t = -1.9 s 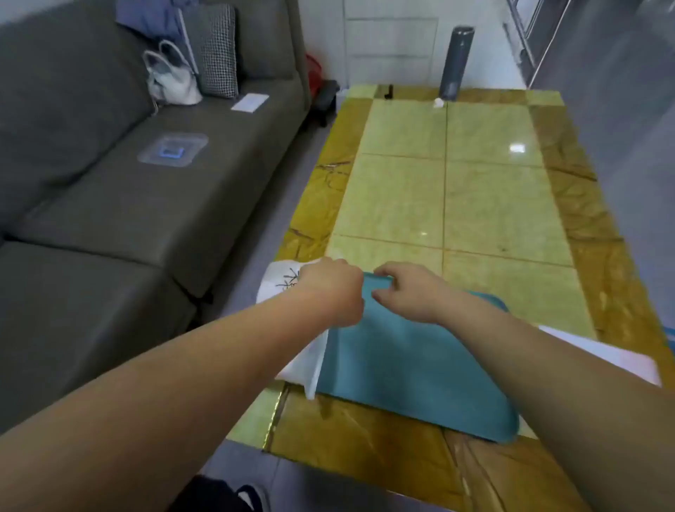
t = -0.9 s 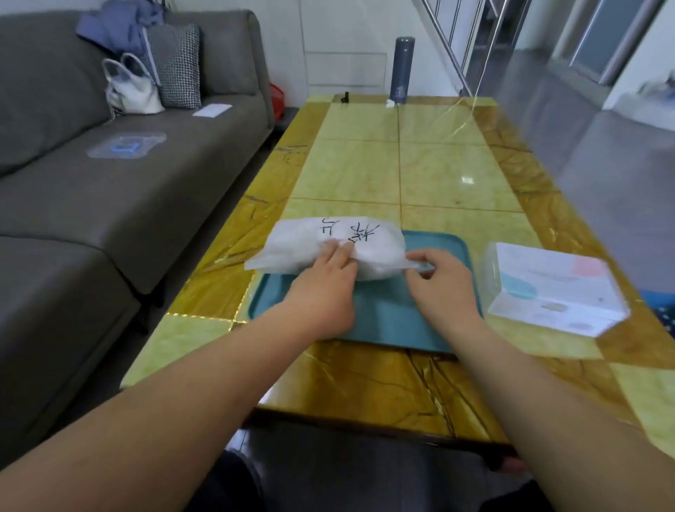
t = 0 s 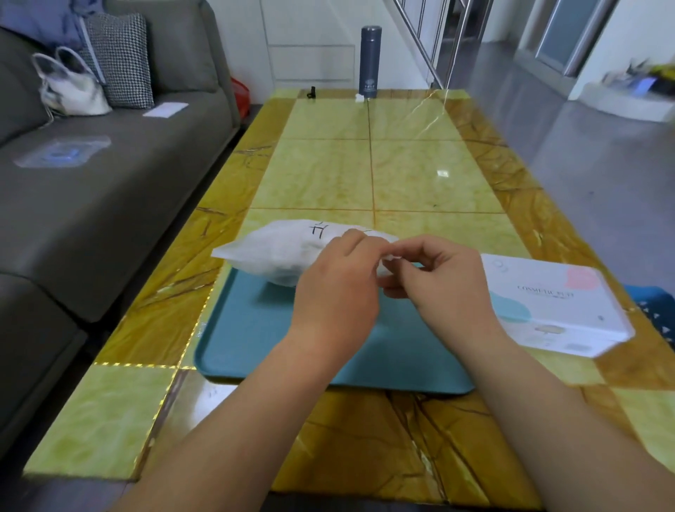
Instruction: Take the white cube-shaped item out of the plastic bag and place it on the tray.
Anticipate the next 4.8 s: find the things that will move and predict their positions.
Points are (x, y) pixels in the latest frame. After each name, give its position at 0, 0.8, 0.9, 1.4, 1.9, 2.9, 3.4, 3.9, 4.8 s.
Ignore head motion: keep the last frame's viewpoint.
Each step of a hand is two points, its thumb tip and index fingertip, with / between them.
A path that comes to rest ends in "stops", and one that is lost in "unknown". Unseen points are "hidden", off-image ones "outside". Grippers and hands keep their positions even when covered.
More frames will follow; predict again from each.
translucent plastic bag with black writing: (306, 251) (368, 247) (364, 253) (346, 258) (356, 272) (348, 290) (363, 289) (383, 274) (392, 270)
left hand: (367, 263)/(385, 252) (313, 243)/(316, 243) (305, 250)/(311, 252) (288, 250)/(294, 247) (350, 292)/(353, 281) (329, 265)/(314, 301) (385, 286)/(336, 259) (380, 295)/(378, 277) (402, 258)/(375, 235)
right hand: (393, 259)/(386, 254) (464, 238)/(458, 233) (455, 240)/(458, 218) (391, 263)/(391, 270) (378, 295)/(377, 289) (355, 296)/(373, 313) (378, 255)/(389, 289) (411, 234)/(400, 225) (412, 246)/(389, 237)

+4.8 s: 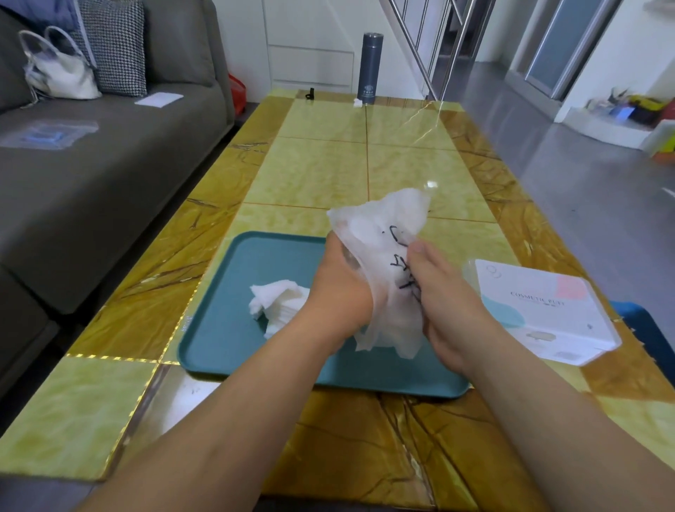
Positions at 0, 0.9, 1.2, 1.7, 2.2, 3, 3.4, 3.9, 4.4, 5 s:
translucent plastic bag with black writing: (388, 269) (392, 302) (402, 285) (409, 305) (405, 311) (400, 313) (438, 286) (439, 267) (400, 229) (400, 182)
heap of white cotton pads: (369, 259) (325, 324) (334, 316) (321, 312) (311, 310) (302, 309) stops
left hand: (399, 258)/(373, 234) (366, 309)/(371, 285) (382, 281)/(373, 242) (410, 269)/(387, 219) (397, 271)/(393, 226) (395, 269)/(385, 273) (370, 278)/(370, 251) (375, 256)/(390, 271) (390, 223)/(401, 211) (470, 252)/(464, 242)
right hand: (409, 246)/(387, 235) (394, 258)/(415, 267) (429, 248)/(434, 223) (432, 238)/(421, 245) (430, 239)/(419, 249) (431, 240)/(422, 260) (520, 211)/(502, 222) (465, 156)/(451, 165) (451, 208)/(449, 213) (492, 139)/(494, 186)

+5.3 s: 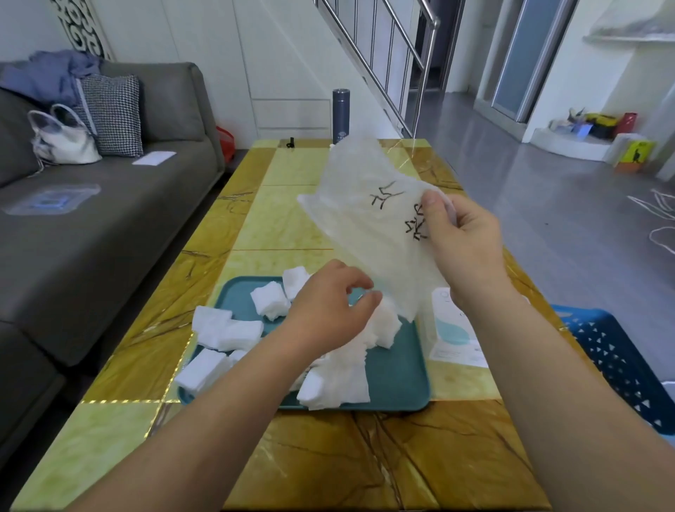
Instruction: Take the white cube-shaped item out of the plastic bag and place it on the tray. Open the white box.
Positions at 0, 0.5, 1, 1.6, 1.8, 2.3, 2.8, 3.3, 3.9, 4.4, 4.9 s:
translucent plastic bag with black writing: (374, 216) (388, 222) (367, 228) (353, 236) (343, 234) (359, 242) stops
heap of white cotton pads: (287, 340) (287, 340) (287, 340) (287, 340) (287, 340) (301, 331) (316, 323) (314, 326) (306, 328) stops
small stack of white cotton pads: hidden hidden hidden (384, 296) (384, 296) (384, 296) (384, 296) (385, 293) (374, 303) (356, 308) (349, 321)
left hand: (378, 289)/(372, 291) (425, 295)/(414, 271) (378, 294)/(401, 244) (357, 266)/(349, 245) (324, 274)/(321, 257) (272, 331)/(249, 324) (295, 312)/(293, 303) (353, 326)/(361, 310) (350, 299)/(346, 275) (337, 310)/(344, 301) (340, 317)/(348, 308)
right hand: (428, 190)/(424, 222) (455, 207)/(427, 214) (402, 257)/(387, 260) (375, 246)/(393, 228) (335, 249)/(341, 225) (296, 379)/(299, 322) (316, 366)/(321, 319) (401, 299)/(391, 290) (385, 302)/(366, 291) (369, 311)/(367, 297) (349, 317)/(350, 293)

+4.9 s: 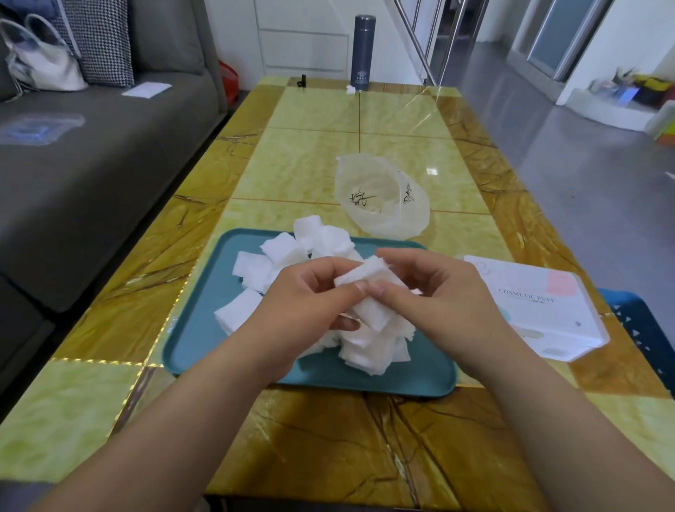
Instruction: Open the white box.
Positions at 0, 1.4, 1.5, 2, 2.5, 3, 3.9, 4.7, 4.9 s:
white lidded box: (536, 306) (536, 306) (536, 306) (536, 306) (536, 306) (536, 306) (536, 306) (520, 306) (525, 307)
small stack of white cotton pads: (371, 290) (377, 297) (379, 297) (372, 296) (377, 281) (378, 303) (382, 286) (474, 303) (503, 314)
left hand: (359, 285)/(370, 274) (361, 286)/(371, 288) (362, 288)/(372, 289) (351, 277)/(366, 271) (326, 261)/(339, 258) (362, 299)/(368, 292) (369, 294)/(366, 290) (465, 297)/(467, 307) (503, 307)/(493, 294)
right hand: (372, 285)/(375, 255) (392, 288)/(396, 286) (392, 286)/(397, 283) (387, 286)/(382, 267) (412, 277)/(410, 266) (399, 291)/(385, 279) (398, 284)/(387, 250) (489, 353)/(502, 276) (527, 341)/(523, 278)

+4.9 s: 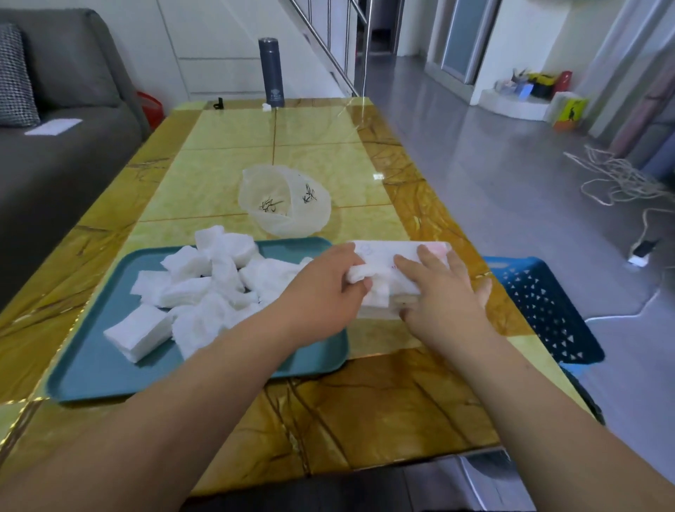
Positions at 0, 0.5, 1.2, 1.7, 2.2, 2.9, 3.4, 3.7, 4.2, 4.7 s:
white lidded box: (403, 277) (406, 279) (405, 280) (401, 278) (403, 284) (396, 282) (392, 291) stops
small stack of white cotton pads: (369, 283) (382, 296) (377, 317) (381, 318) (385, 317) (356, 231) (363, 258) (355, 268) (340, 272) (338, 281)
left hand: (368, 276)/(364, 267) (374, 286)/(373, 291) (373, 308)/(376, 313) (371, 311)/(368, 316) (375, 311)/(375, 312) (355, 235)/(357, 237) (364, 256)/(355, 242) (334, 265)/(335, 254) (346, 289)/(337, 274) (342, 287)/(337, 276)
right hand: (406, 305)/(396, 251) (402, 301)/(394, 270) (408, 320)/(404, 296) (411, 302)/(466, 256) (409, 285)/(455, 248) (405, 312)/(410, 212) (370, 257)/(372, 242) (361, 265)/(360, 265) (350, 283)/(371, 285) (360, 300)/(368, 297)

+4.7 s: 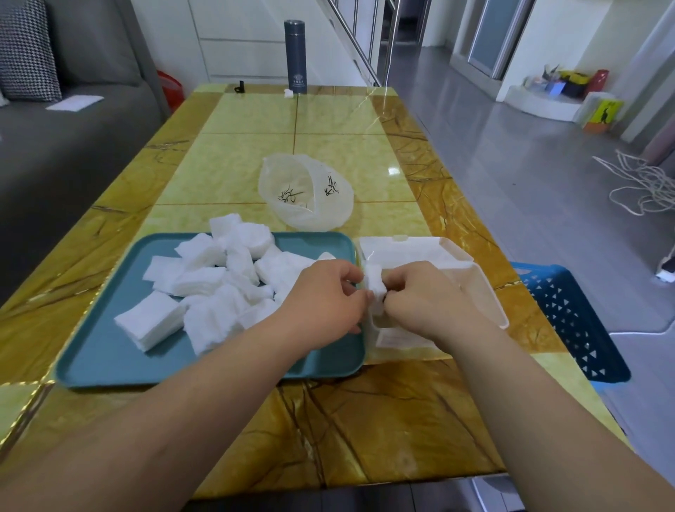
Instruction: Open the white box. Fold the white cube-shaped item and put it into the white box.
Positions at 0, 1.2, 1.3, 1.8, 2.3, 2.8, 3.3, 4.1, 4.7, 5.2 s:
small stack of white cotton pads: (374, 287) (281, 294) stops
small stack of white cotton pads: hidden (250, 316) (249, 316) (252, 325) (242, 313) (249, 310) (278, 288) (259, 303) (273, 300) (277, 290)
left hand: (367, 289)/(362, 277) (252, 314)/(241, 289) (254, 319)/(240, 285) (252, 318)/(250, 307) (251, 301)/(250, 284) (237, 287)/(240, 284) (224, 269)/(230, 263) (258, 302)/(255, 293) (258, 303)/(254, 282) (250, 291)/(268, 293)
right hand: (388, 305)/(397, 302) (272, 307)/(276, 288) (273, 310)/(273, 294) (274, 320)/(270, 291) (253, 314)/(257, 298) (267, 287)/(261, 278) (304, 277)/(306, 262) (282, 293)/(263, 286) (280, 289)/(277, 282) (286, 277)/(280, 270)

